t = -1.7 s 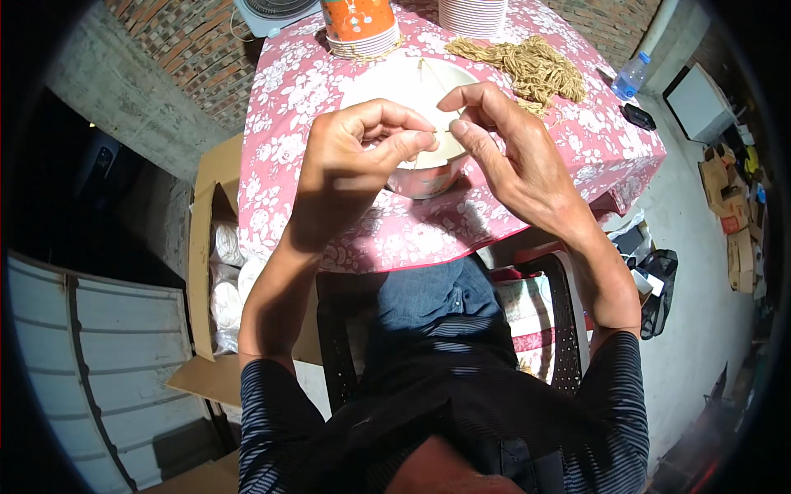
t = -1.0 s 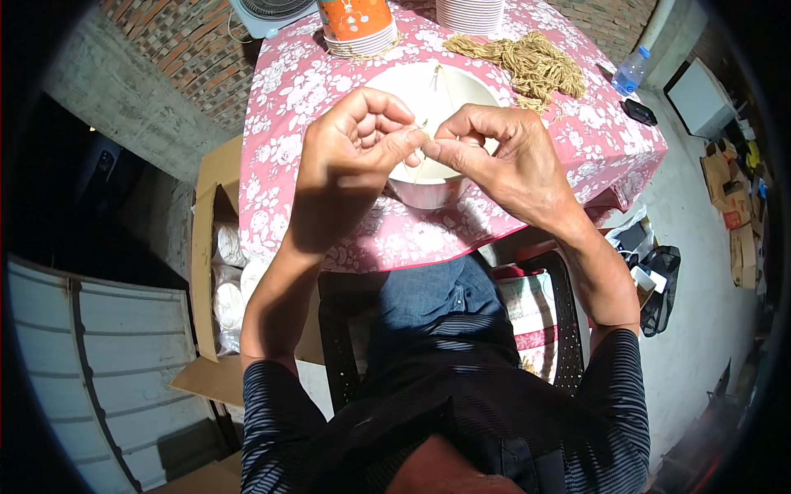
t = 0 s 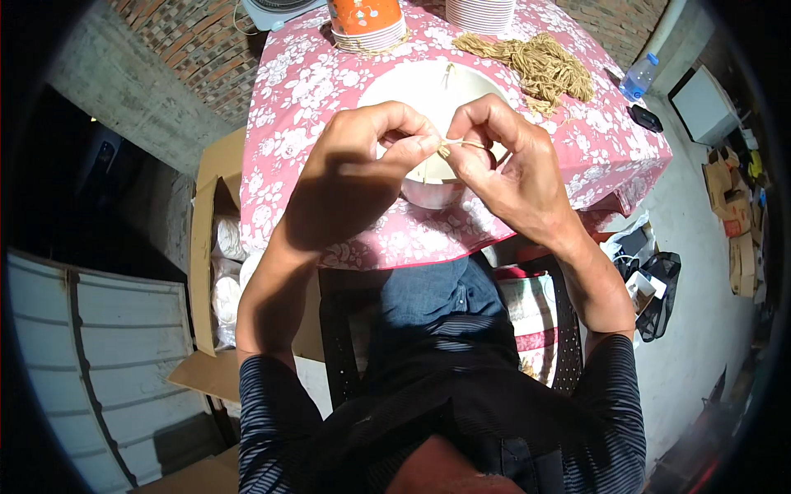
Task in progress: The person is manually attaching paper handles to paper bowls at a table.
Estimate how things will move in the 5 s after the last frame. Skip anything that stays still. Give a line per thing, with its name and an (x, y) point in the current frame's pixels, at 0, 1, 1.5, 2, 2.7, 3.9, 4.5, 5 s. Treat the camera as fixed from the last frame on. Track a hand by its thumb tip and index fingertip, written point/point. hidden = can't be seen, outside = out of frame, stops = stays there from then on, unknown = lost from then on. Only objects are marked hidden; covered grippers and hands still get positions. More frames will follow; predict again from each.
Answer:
orange paper bowl: (433, 130) (432, 129) (420, 131) (458, 157) outside outside stops
tan twisted paper handle: (455, 142) (469, 111) (455, 116) (512, 90) hidden hidden hidden hidden
left hand: (426, 146)/(423, 148) (412, 148)/(419, 145) (433, 158)/(432, 162) (443, 186)/(436, 182) outside outside outside outside
right hand: (452, 152)/(458, 145) (475, 146)/(480, 147) (469, 134)/(473, 137) (558, 10)/outside outside outside outside unknown

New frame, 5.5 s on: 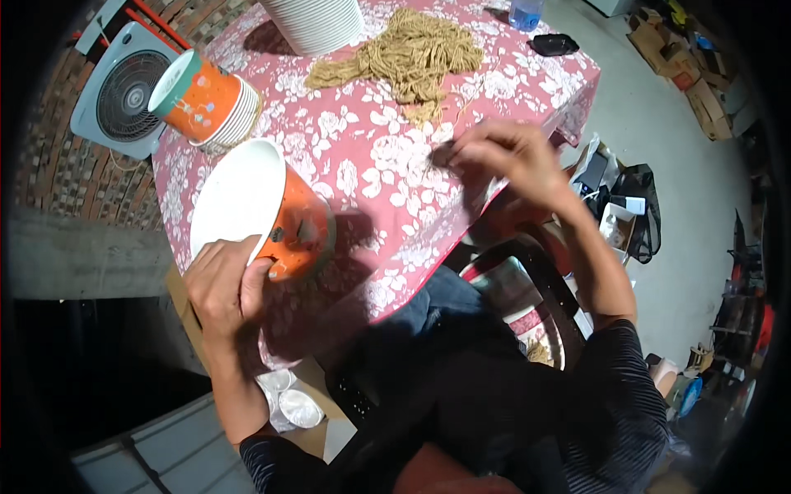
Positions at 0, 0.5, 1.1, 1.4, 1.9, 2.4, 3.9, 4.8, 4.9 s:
orange paper bowl: (262, 215) (274, 204) (270, 201) (277, 204) (277, 204) (277, 204) (299, 226) (302, 213) (300, 212)
tan twisted paper handle: hidden (470, 108) (460, 118) (458, 129) (437, 207) (401, 264) (294, 195) (301, 165) (319, 199)
left hand: (266, 250)/(254, 237) (301, 261)/(285, 243) (286, 264)/(287, 250) (398, 313)/(402, 303) (411, 262)/(420, 255) (405, 272)/(407, 265) (253, 256)/(256, 231) (273, 235)/(254, 197) (284, 242)/(264, 204)
right hand: (467, 152)/(461, 151) (441, 166)/(432, 149) (412, 195)/(424, 168) (413, 187)/(420, 177) (420, 261)/(426, 252) (409, 276)/(404, 268) (295, 207)/(306, 207) (308, 183)/(309, 176) (324, 212)/(323, 203)

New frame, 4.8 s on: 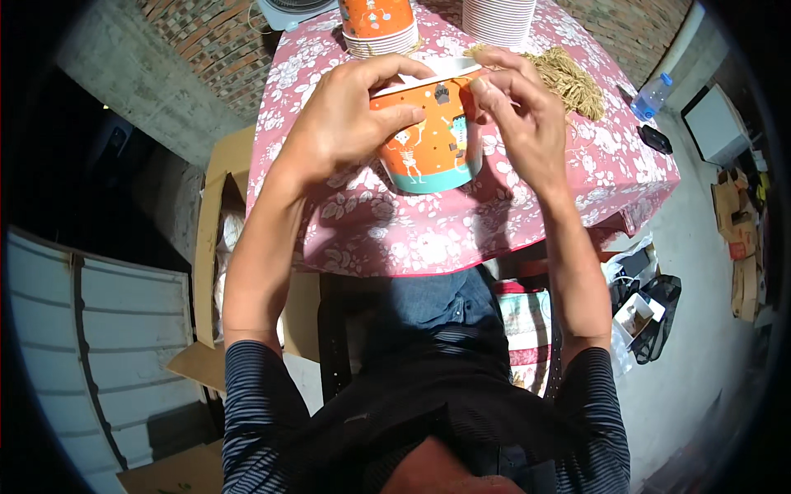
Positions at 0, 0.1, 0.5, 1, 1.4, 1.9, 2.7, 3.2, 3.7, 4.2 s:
orange paper bowl: (428, 126) (428, 124) (431, 108) (437, 108) (437, 109) (440, 110) (429, 104) (425, 119) (425, 111) (447, 112)
tan twisted paper handle: (470, 82) (471, 110) (474, 141) (472, 142) (470, 144) (474, 143) (482, 143) (468, 111) (469, 142) (516, 137)
left hand: (416, 112)/(419, 78) (423, 122)/(424, 87) (452, 149)/(454, 110) (456, 151)/(462, 111) (455, 150)/(462, 113) (458, 159)/(467, 123) (455, 137)/(450, 134) (452, 89)/(459, 95) (474, 128)/(468, 126) (497, 126)/(490, 133)
right hand: (477, 90)/(473, 91) (476, 117)/(476, 112) (482, 152)/(485, 148) (480, 151)/(482, 147) (476, 154)/(480, 151) (477, 153)/(479, 152) (492, 146)/(494, 136) (463, 143)/(454, 140) (467, 141)/(464, 142) (546, 157)/(534, 144)

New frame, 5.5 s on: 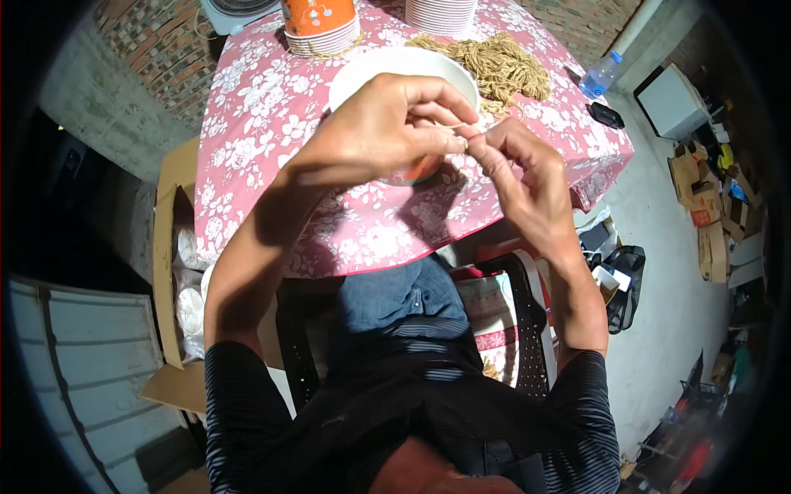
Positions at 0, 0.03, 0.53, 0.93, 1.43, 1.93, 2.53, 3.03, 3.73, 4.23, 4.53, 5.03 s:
orange paper bowl: (404, 109) (404, 109) (404, 109) (404, 109) (404, 109) (404, 109) (404, 109) (401, 107) (384, 102) (341, 111) (357, 96) (386, 104)
tan twisted paper handle: (462, 128) (464, 131) (476, 124) (463, 128) (457, 137) (454, 140) (445, 140) (465, 172) (486, 82) (460, 86) (491, 67) (463, 74)
left hand: (460, 145)/(471, 122) (461, 148)/(472, 125) (464, 132)/(463, 129) (460, 126)/(459, 127) (451, 129)/(444, 126) (451, 129)/(446, 136) (425, 116)/(435, 112) (439, 165)/(435, 159) (317, 111)/(327, 108) (397, 162)/(408, 141) (369, 135)/(388, 117) (314, 106)/(326, 105)
right hand: (475, 152)/(478, 155) (475, 150)/(477, 154) (490, 133)/(476, 134) (461, 149)/(452, 145) (468, 141)/(465, 135) (456, 155)/(460, 141) (468, 147)/(469, 155) (479, 165)/(475, 179) (503, 57)/(517, 89) (502, 70)/(488, 83) (544, 53)/(522, 57) (508, 57)/(490, 59)

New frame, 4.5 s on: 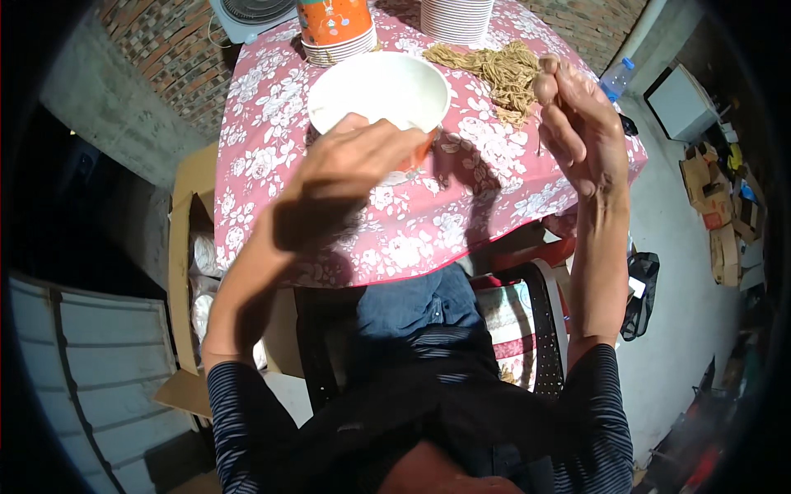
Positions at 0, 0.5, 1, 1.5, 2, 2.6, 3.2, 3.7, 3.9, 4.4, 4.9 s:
orange paper bowl: (381, 109) (409, 117) (406, 104) (406, 104) (406, 104) (406, 104) (406, 104) (414, 112) stops
tan twisted paper handle: (513, 80) (485, 88) (496, 99) (490, 93) (514, 119) (480, 181) (474, 189) (464, 155) (458, 152) (452, 150) (452, 147)
left hand: (394, 147)/(413, 130) (338, 119)/(350, 117) (485, 143)/(479, 95) (508, 160)/(499, 161) (495, 185)/(487, 185) (478, 200)/(467, 204) (451, 182)/(439, 185) (437, 153)/(437, 122) (436, 151)/(437, 123) (437, 153)/(437, 126) (435, 143)/(441, 121)
right hand: (563, 66)/(542, 70) (528, 70)/(511, 72) (514, 72)/(494, 71) (529, 88)/(512, 96) (536, 103)/(517, 104) (502, 191)/(490, 153) (497, 192)/(488, 191) (476, 170)/(475, 162) (470, 166)/(470, 157) (463, 162)/(464, 155) (459, 158)/(458, 151)

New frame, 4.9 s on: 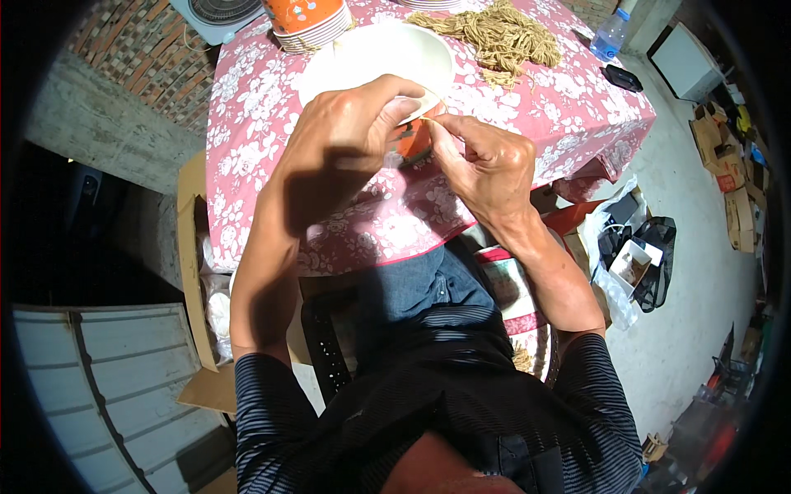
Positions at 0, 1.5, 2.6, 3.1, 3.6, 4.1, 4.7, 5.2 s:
orange paper bowl: (382, 84) (341, 109) (355, 104) (357, 100) (370, 98) (374, 98) (391, 100) (394, 103)
tan twisted paper handle: (425, 116) (383, 71) (395, 92) (409, 95) (431, 90) (430, 105) (424, 113) (421, 111)
left hand: (404, 114)/(409, 90) (377, 95)/(379, 99) (367, 91)/(366, 73) (399, 128)/(399, 103) (391, 114)/(390, 91) (418, 132)/(417, 96) (412, 118)/(417, 108) (413, 116)/(402, 111)
right hand: (436, 128)/(433, 120) (422, 95)/(412, 85) (397, 119)/(396, 114) (416, 121)/(419, 121) (437, 128)/(435, 126) (438, 133)/(440, 142) (447, 124)/(442, 127) (428, 131)/(431, 137)

